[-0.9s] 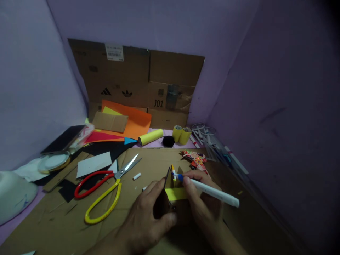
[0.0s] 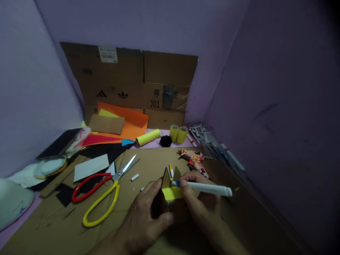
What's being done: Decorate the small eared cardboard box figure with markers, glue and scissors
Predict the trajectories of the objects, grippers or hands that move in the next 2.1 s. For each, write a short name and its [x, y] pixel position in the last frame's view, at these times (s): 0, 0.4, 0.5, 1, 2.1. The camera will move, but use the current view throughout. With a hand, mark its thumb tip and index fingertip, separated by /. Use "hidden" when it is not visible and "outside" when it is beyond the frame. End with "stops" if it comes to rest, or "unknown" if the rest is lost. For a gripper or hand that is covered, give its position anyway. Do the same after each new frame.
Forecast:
white marker with blue tip: [202, 188] [200, 187] [200, 186] [205, 185] [198, 182]
left hand: [172, 214]/[172, 181] [173, 213]/[173, 182] [173, 214]/[172, 181] [171, 208]/[170, 172] [169, 204]/[169, 171]
right hand: [183, 180]/[180, 186] [182, 182]/[181, 190] [183, 181]/[181, 189] [183, 176]/[181, 177] [179, 174]/[177, 174]

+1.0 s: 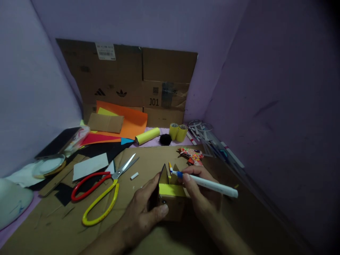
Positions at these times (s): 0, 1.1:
white marker with blue tip: [205, 183] [197, 180]

